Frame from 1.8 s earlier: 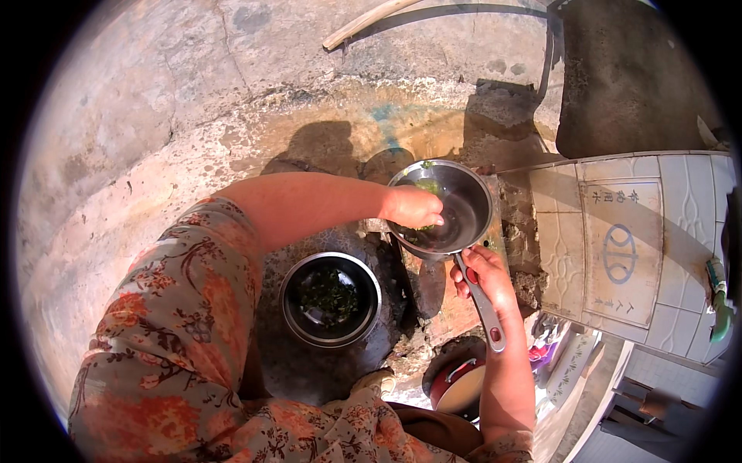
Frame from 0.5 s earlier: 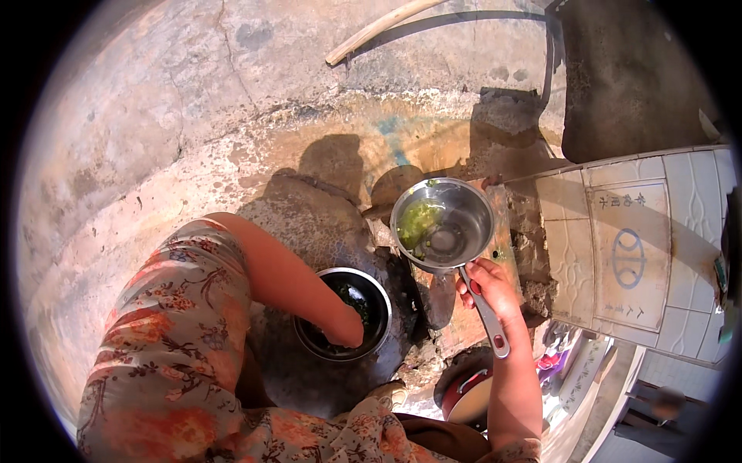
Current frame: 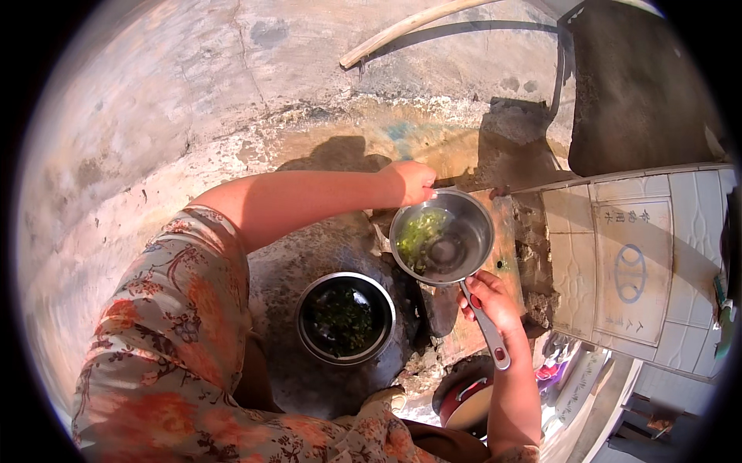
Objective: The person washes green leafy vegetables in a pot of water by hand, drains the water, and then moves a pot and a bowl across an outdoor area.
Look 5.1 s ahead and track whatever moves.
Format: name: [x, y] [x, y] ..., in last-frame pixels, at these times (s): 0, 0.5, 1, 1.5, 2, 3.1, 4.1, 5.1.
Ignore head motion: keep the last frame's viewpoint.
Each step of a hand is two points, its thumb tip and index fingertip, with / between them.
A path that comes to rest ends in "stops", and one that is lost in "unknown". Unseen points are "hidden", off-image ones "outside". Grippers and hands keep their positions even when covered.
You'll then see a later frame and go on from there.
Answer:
steel saucepan with long handle: [442, 236] [431, 235] [431, 238] [431, 239] [431, 234] [457, 192] [451, 147] [456, 127]
chopped green leafy vegetables: [421, 234] [418, 238] [412, 256] [405, 243] [417, 217] [425, 205] [427, 168] [431, 147]
left hand: [433, 199]/[425, 190] [404, 245]/[409, 241] [410, 251]/[424, 245] [396, 237]/[406, 235] [409, 271]/[408, 267] [443, 173]/[446, 163] [438, 127]/[443, 119] [439, 118]/[444, 112]
right hand: [470, 279]/[463, 281] [458, 279]/[452, 280] [456, 281]/[450, 283] [456, 281]/[451, 284] [456, 280]/[451, 282] [480, 236]/[476, 245] [486, 177]/[485, 194] [494, 138]/[504, 159]

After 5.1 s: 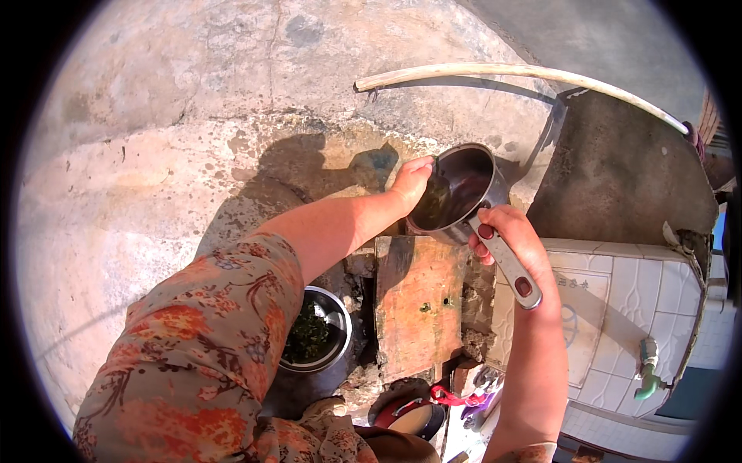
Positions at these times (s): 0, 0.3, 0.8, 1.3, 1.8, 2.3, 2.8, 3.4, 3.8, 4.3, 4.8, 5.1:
steel saucepan with long handle: [457, 193] [461, 189] [462, 181] [463, 175] [462, 171] [463, 168] [465, 167] [467, 166] [463, 166] [463, 169] stops
chopped green leafy vegetables: [431, 204] [436, 199] [437, 187] [438, 183] [437, 181] [437, 180] [439, 180] [438, 181] stops
left hand: [430, 166]/[434, 160] [433, 163]/[436, 156] [435, 158]/[437, 151] [435, 156]/[443, 149] [436, 155]/[447, 146] [435, 153]/[443, 145] [438, 151]/[445, 145] [438, 144]/[441, 140] [438, 139]/[441, 146] [441, 153]/[437, 152] [431, 151]/[433, 144] [433, 151]/[437, 145]
right hand: [485, 210]/[487, 229] [486, 206]/[489, 224] [491, 193]/[492, 216] [490, 187]/[494, 207] [492, 185]/[494, 206] [492, 180]/[494, 202] [494, 181]/[496, 201] [496, 184]/[497, 203] [487, 186]/[490, 207] [484, 196]/[485, 212] [486, 195]/[486, 209] [493, 193]/[494, 208]

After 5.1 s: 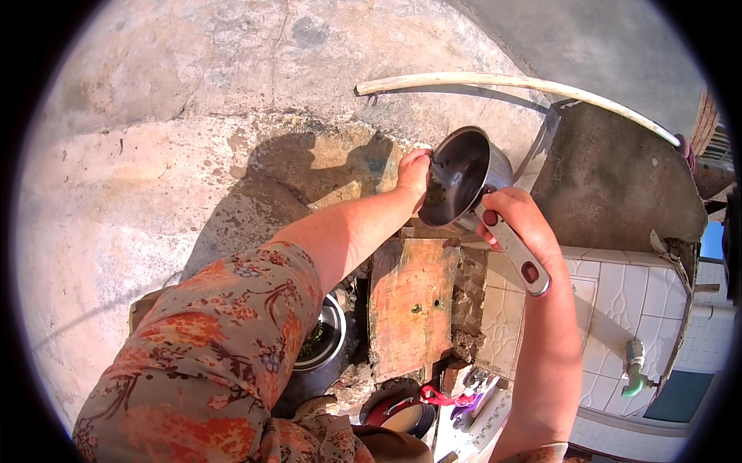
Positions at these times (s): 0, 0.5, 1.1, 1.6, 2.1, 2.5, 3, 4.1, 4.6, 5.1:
steel saucepan with long handle: [464, 178] [459, 167] [463, 177] [459, 186] [464, 205] [466, 219] [463, 246] [395, 299] [380, 325] [387, 318]
chopped green leafy vegetables: [435, 191] [429, 178] [434, 184] [426, 189] [429, 196] [429, 203] [430, 226] hidden [316, 338] [306, 329]
left hand: [428, 156]/[432, 150] [424, 151]/[430, 153] [421, 160]/[431, 164] [420, 166]/[428, 171] [408, 166]/[411, 176] [407, 175]/[403, 185] [375, 279]/[363, 283] [339, 298]/[346, 297] [291, 346]/[296, 346] [342, 307]/[347, 305]
right hand: [487, 199]/[488, 213] [473, 203]/[473, 216] [466, 223]/[476, 219] [468, 233]/[470, 235] [484, 249]/[482, 255] [491, 265]/[485, 271] [490, 293]/[479, 293] [416, 355]/[413, 341] [406, 376]/[401, 361] [406, 370]/[406, 358]

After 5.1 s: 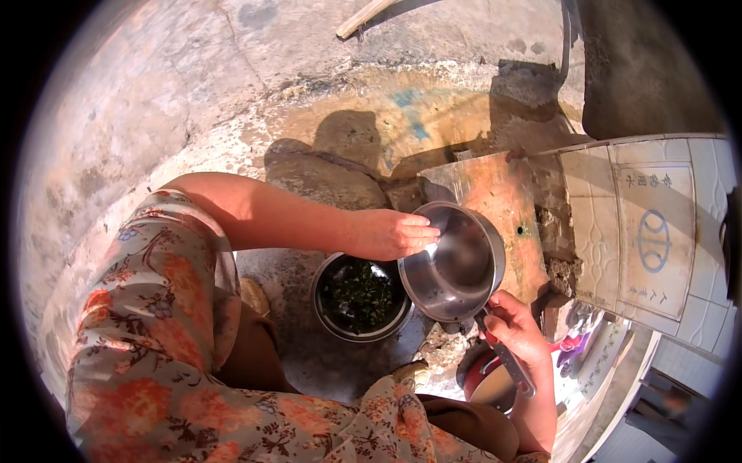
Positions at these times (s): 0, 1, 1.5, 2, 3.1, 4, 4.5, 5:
steel saucepan with long handle: [451, 262] [498, 234] [500, 226] [491, 228] [488, 231] [512, 224] [515, 244] [514, 242]
left hand: [405, 260]/[411, 256] [415, 225]/[413, 229] [345, 304]/[353, 314] [353, 228]/[360, 227] [367, 238]/[370, 235] [395, 247]/[399, 268] [395, 251]/[394, 274] [399, 260]/[401, 284]
right hand: [485, 324]/[483, 308] [526, 302]/[525, 295] [531, 291]/[526, 282] [520, 291]/[517, 283] [518, 292]/[511, 284] [525, 278]/[515, 273] [504, 290]/[503, 289] [397, 304]/[398, 291]

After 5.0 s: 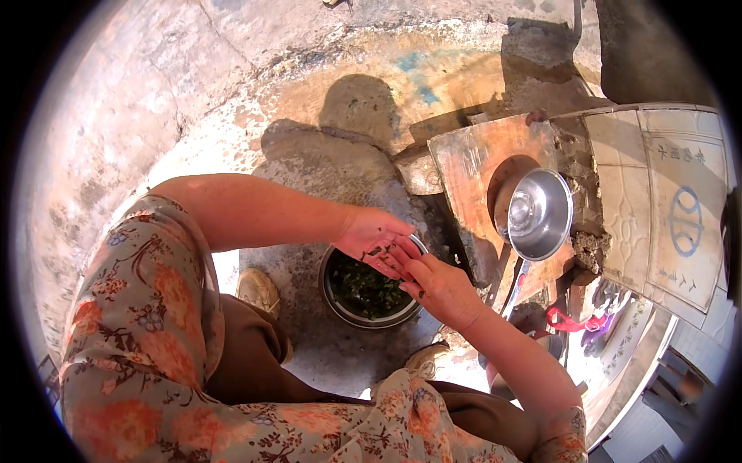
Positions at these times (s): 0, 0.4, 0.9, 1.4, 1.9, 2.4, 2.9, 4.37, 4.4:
steel saucepan with long handle: [539, 215] [539, 215] [539, 215] [539, 215] [539, 215] [539, 215] [539, 215] [605, 222] [608, 223]
left hand: [415, 239]/[417, 265] [414, 221]/[410, 254] [416, 215]/[412, 259] [422, 208]/[423, 256] [424, 204]/[424, 238] [417, 211]/[416, 234] [386, 264]/[405, 265] [570, 264]/[562, 267] [574, 265]/[565, 269]
right hand: [414, 288]/[414, 274] [398, 273]/[398, 267] [376, 252]/[378, 246] [393, 251]/[392, 244] [401, 255]/[403, 248] [415, 255]/[412, 250] [428, 279]/[427, 257] unknown

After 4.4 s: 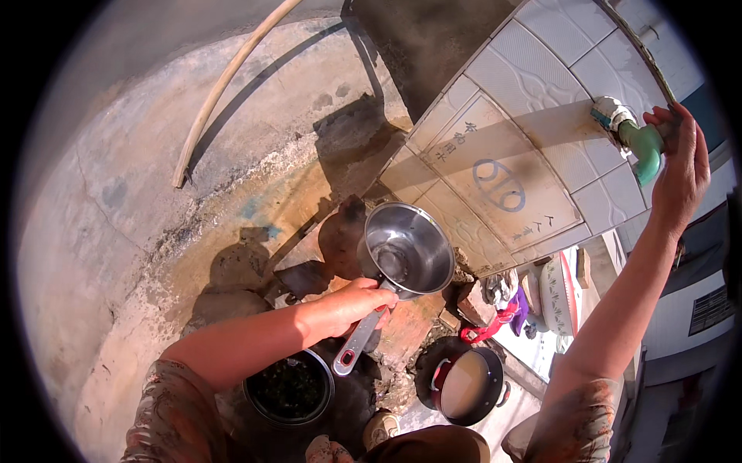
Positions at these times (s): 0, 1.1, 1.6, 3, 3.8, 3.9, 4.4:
steel saucepan with long handle: [407, 250] [430, 279] [416, 269] [414, 261] [401, 267] [412, 268] [387, 267]
left hand: [394, 300]/[390, 307] [407, 335]/[402, 332] [386, 321]/[377, 310] [375, 317]/[368, 303] [343, 290]/[349, 275] [348, 295]/[349, 284] [375, 317]/[381, 319]
right hand: [684, 118]/[668, 102] [413, 248]/[407, 244] [437, 268]/[432, 261] [382, 285]/[380, 269] [439, 234]/[431, 237] [449, 242]/[438, 247] [444, 273]/[426, 271]

